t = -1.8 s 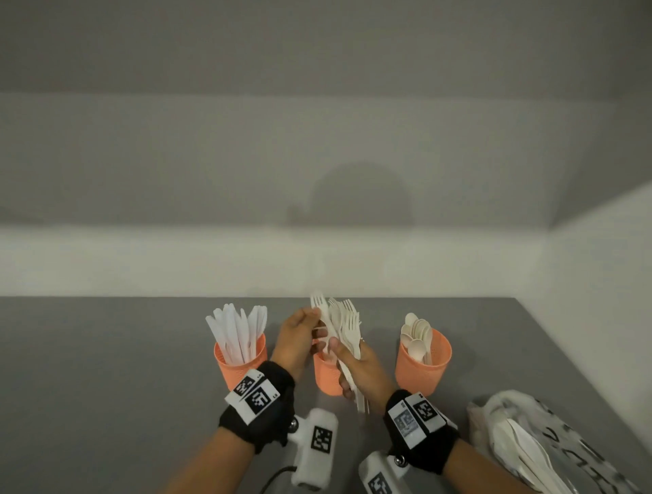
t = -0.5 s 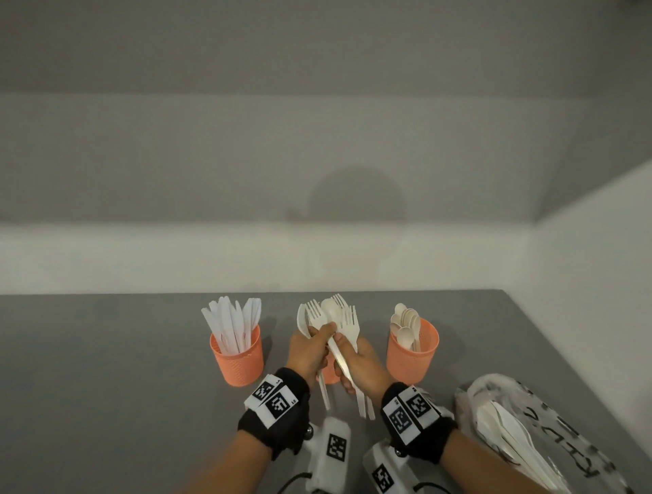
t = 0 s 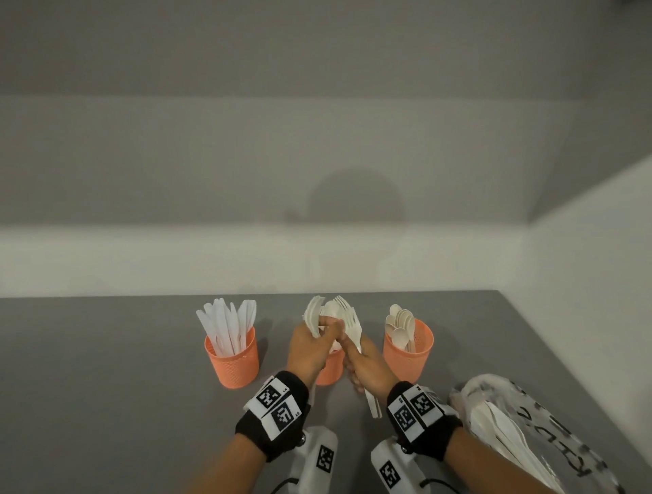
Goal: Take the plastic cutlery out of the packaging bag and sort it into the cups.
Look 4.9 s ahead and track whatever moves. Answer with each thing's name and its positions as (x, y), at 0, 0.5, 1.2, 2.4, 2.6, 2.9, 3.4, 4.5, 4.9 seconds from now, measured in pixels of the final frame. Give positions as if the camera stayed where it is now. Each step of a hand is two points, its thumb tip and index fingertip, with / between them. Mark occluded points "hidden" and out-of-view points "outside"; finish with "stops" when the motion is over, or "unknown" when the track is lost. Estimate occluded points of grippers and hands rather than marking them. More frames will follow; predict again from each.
bunch of white plastic forks: (321, 331) (325, 337) (316, 336) (324, 338) (334, 339) (336, 337) (303, 285) (334, 326) (340, 324)
white plastic spoon: hidden (349, 332) (348, 351) (360, 337) (366, 339) (374, 342) (441, 301) (396, 318) hidden
left hand: (338, 322)/(340, 332) (339, 330)/(342, 339) (341, 312)/(343, 335) (342, 310)/(347, 328) (347, 308)/(354, 332) (348, 323)/(354, 333) (318, 267)/(320, 292) (338, 322)/(336, 322) (355, 315)/(332, 312)
right hand: (339, 330)/(329, 330) (341, 328)/(335, 345) (335, 334)/(338, 358) (356, 318)/(349, 354) (361, 320)/(351, 345) (366, 341)/(356, 345) (430, 306)/(427, 299) (405, 310)/(403, 301) (386, 314)/(395, 297)

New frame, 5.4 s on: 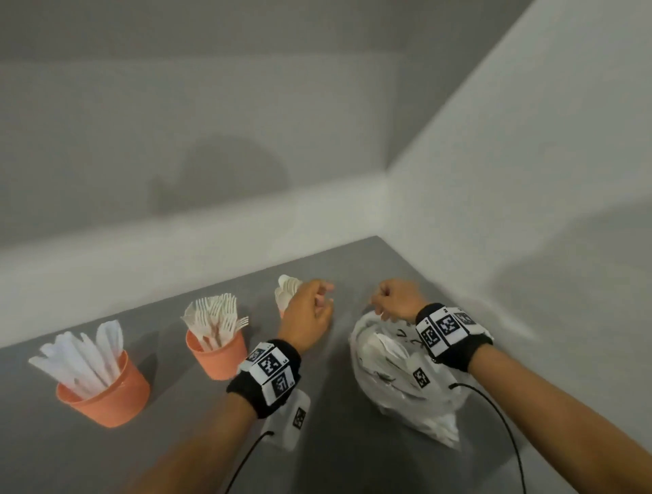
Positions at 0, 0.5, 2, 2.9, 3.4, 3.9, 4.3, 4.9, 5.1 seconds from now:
printed plastic packaging bag: (405, 377) (412, 379) (402, 378) (407, 382) (387, 341) stops
bunch of mixed plastic cutlery: hidden (384, 356) (384, 349) (403, 300) (266, 303) (164, 332) (171, 347) (182, 345) (191, 348)
left hand: (328, 299)/(334, 290) (364, 366)/(369, 338) (356, 358)/(356, 335) (367, 332)/(370, 336) (239, 328)/(269, 323) (203, 330)/(196, 326) (197, 322)/(197, 335) (195, 323)/(193, 326) (207, 321)/(205, 333)
right hand: (375, 300)/(378, 310) (390, 392)/(395, 355) (386, 377)/(384, 353) (389, 309)/(390, 310) (238, 314)/(243, 304) (159, 370)/(161, 339) (155, 379)/(159, 380) (174, 382)/(164, 372) (170, 377)/(166, 391)

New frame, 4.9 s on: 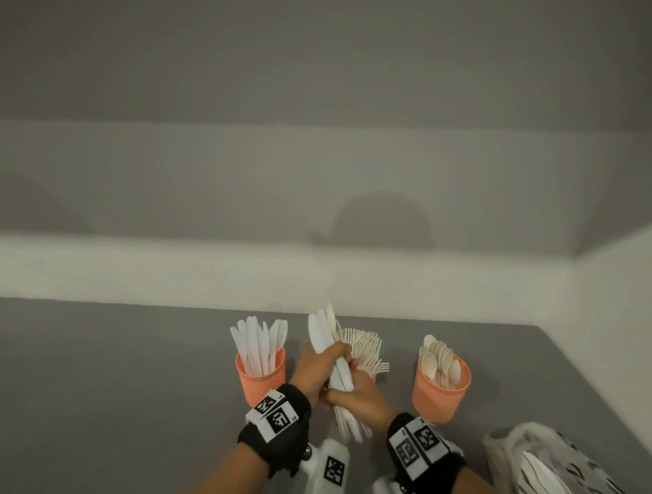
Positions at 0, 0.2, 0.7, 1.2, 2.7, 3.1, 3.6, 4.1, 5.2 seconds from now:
bunch of mixed plastic cutlery: (336, 367) (348, 374) (358, 372) (351, 371) (341, 358) (349, 358) (355, 354) (363, 353) (360, 364)
bunch of white plastic knives: hidden hidden hidden hidden hidden (331, 333) (335, 357) (317, 346) (319, 348)
left hand: (351, 350)/(349, 353) (363, 353)/(362, 365) (361, 352)/(350, 359) (338, 353)/(343, 357) (284, 304)/(287, 309) (334, 334)/(331, 339) (337, 342)/(331, 341) (322, 326)/(323, 330) (328, 308)/(339, 329)
right hand: (322, 397)/(317, 384) (329, 393)/(322, 403) (341, 382)/(341, 382) (339, 361)/(330, 365) (324, 348)/(318, 349) (329, 351)/(325, 358) (340, 353)/(333, 366) (354, 358)/(349, 354) (339, 365)/(344, 372)

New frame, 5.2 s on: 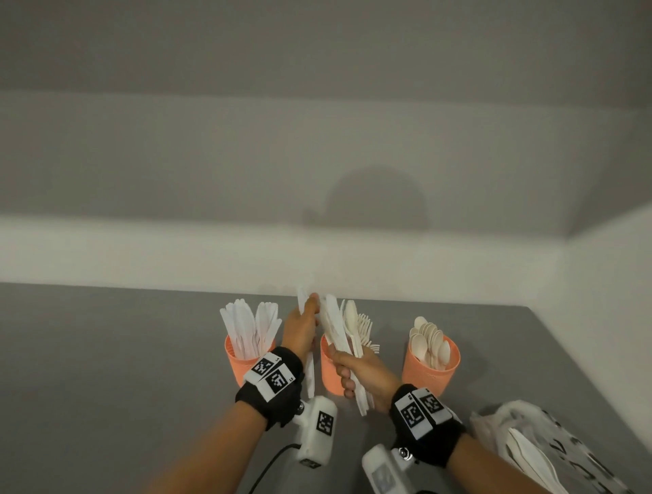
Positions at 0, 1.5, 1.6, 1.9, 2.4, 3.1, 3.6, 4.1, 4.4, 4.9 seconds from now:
bunch of mixed plastic cutlery: (348, 346) (351, 347) (350, 349) (342, 347) (340, 340) (337, 342) (336, 332) (333, 331) (336, 330) (349, 326)
bunch of white plastic knives: (308, 331) (320, 343) (317, 345) (303, 346) (294, 337) (303, 339) (219, 276) (253, 317) (254, 323) (254, 323)
left hand: (316, 291)/(328, 311) (335, 330)/(339, 335) (326, 331)/(332, 338) (305, 323)/(314, 333) (313, 318)/(315, 323) (312, 324)/(310, 325) (228, 258)/(233, 280) (256, 304)/(256, 296) (265, 299)/(266, 313) (348, 305)/(344, 316)
right hand: (328, 348)/(332, 354) (342, 337)/(334, 346) (338, 341)/(330, 349) (330, 340)/(321, 349) (334, 331)/(327, 335) (325, 338)/(315, 341) (330, 320)/(317, 326) (325, 325)/(314, 329) (327, 322)/(320, 326) (341, 319)/(335, 333)

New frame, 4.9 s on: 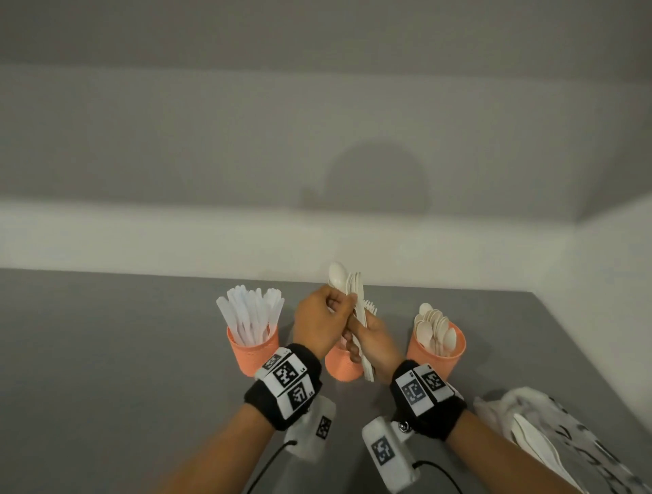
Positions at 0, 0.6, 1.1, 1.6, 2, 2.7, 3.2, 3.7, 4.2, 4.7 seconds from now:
bunch of mixed plastic cutlery: (354, 314) (395, 334) (412, 332) (421, 341) (423, 352) (434, 343) (470, 305) (450, 323) (429, 320) hidden
few white plastic forks: hidden (371, 305) (367, 302) (376, 307) (388, 315) (423, 317) (346, 276) (360, 317) (367, 318) (367, 318)
left hand: (353, 292)/(349, 304) (367, 293)/(366, 298) (393, 280)/(369, 289) (373, 300)/(378, 310) (400, 297)/(397, 316) (437, 296)/(423, 295) (345, 262)/(355, 262) (348, 313)/(352, 290) (363, 326)/(363, 315) (388, 325)/(361, 295)
right hand: (346, 307)/(340, 320) (388, 318)/(380, 335) (401, 329)/(396, 337) (414, 331)/(398, 337) (407, 338)/(391, 347) (420, 331)/(405, 307) (461, 304)/(462, 288) (440, 327)/(448, 318) (424, 315)/(420, 304) (413, 317)/(423, 298)

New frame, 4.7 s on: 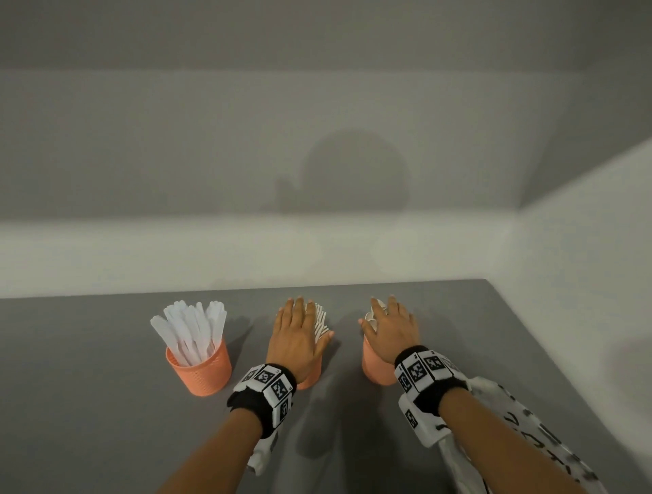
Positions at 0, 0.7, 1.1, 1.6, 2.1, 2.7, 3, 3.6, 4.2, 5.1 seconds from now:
printed plastic packaging bag: (514, 438) outside outside (507, 486) (501, 486) (492, 486) (493, 483) (494, 483) outside (491, 465)
bunch of plastic forks and spoons: hidden (484, 443) (479, 444) (457, 436) (457, 435) (454, 437) (454, 437) (455, 427) (517, 386) (318, 344)
left hand: (330, 331)/(310, 300) (445, 372)/(449, 364) (456, 444)/(464, 409) (433, 438)/(447, 407) (433, 428)/(439, 405) (431, 426)/(433, 408) (432, 434)/(439, 405) (431, 426)/(439, 399) (446, 393)/(448, 405) (331, 355)/(323, 344)
right hand: (362, 318)/(373, 297) (495, 385)/(504, 402) (485, 478)/(494, 439) (462, 453)/(468, 418) (460, 443)/(469, 432) (455, 455)/(458, 423) (451, 454)/(453, 433) (461, 461)/(451, 433) (486, 382)/(489, 380) (299, 341)/(298, 348)

